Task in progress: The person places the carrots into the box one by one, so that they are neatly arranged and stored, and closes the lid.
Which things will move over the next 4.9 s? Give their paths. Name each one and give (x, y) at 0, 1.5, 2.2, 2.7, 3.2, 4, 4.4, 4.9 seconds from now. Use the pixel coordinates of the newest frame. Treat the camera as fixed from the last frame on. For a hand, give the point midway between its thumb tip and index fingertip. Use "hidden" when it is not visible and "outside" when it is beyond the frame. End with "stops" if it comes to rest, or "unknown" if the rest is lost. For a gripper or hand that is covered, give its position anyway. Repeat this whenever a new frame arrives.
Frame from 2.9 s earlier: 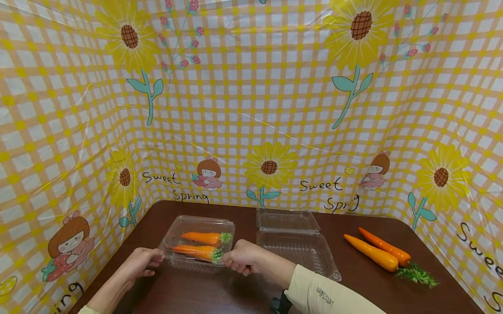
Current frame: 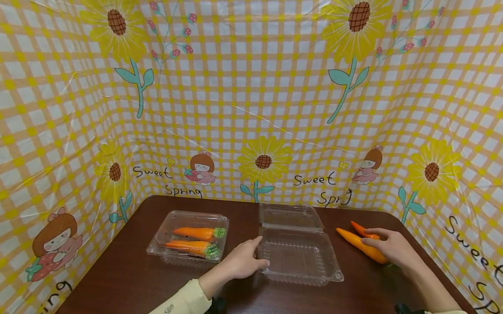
light orange carrot: (366, 248) (368, 248) (367, 250) (365, 248) (359, 240) (331, 230) (317, 232) (302, 238)
right hand: (373, 232) (384, 250) (382, 253) (381, 250) (377, 240) (351, 230) (337, 234) (322, 238)

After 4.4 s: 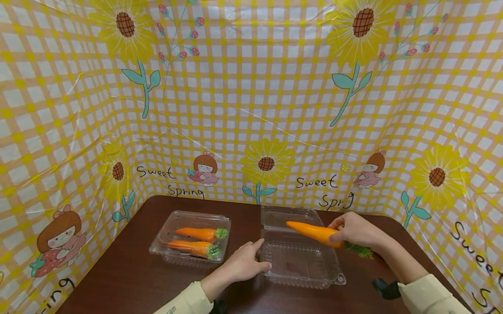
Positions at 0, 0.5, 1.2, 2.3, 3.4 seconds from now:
light orange carrot: (320, 234) (304, 240) (298, 248) stops
right hand: (339, 236) (324, 241) (318, 246) (325, 241) (367, 231)

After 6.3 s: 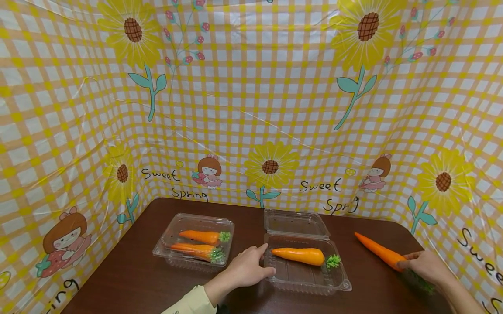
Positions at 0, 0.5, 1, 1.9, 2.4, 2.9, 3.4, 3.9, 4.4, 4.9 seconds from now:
dark orange carrot: hidden hidden hidden (351, 239) (339, 242) (327, 248) (311, 254) (305, 262) (303, 270) (302, 275)

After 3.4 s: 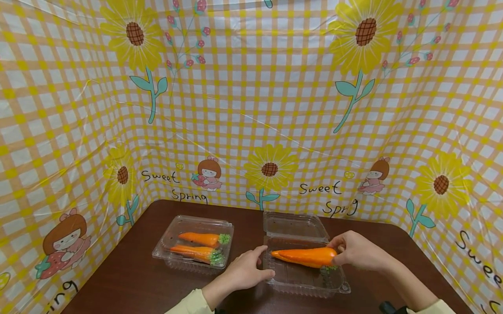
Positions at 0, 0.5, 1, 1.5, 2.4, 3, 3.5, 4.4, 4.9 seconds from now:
dark orange carrot: (310, 256) (304, 264) (302, 273) (301, 277) stops
left hand: (284, 257) (284, 257) (285, 257) (285, 257) (285, 257) (282, 244) (282, 234) (283, 230) (283, 229)
right hand: (339, 256) (330, 263) (326, 268) (331, 281) (327, 262) (336, 240) (338, 232) (335, 236) (335, 236)

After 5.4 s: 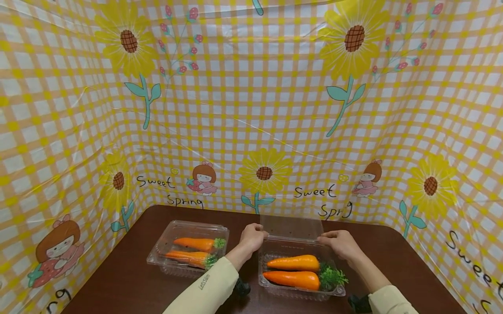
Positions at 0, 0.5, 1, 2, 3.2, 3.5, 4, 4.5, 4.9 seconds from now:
left hand: (279, 228) (277, 221) (275, 214) (277, 222) (275, 248) (273, 251) (274, 256) (275, 259) (276, 270)
right hand: (331, 236) (332, 233) (334, 228) (340, 228) (345, 252) (345, 257) (349, 260) (350, 264) (352, 271)

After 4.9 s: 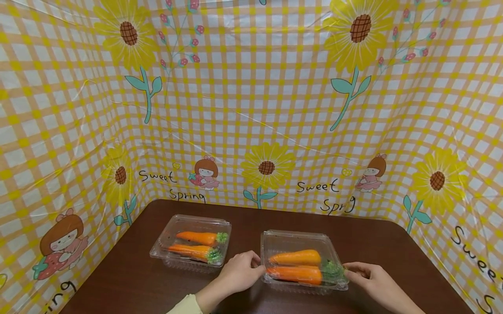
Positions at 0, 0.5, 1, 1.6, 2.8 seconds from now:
left hand: (278, 265) (282, 277) stops
right hand: (354, 266) (359, 282) stops

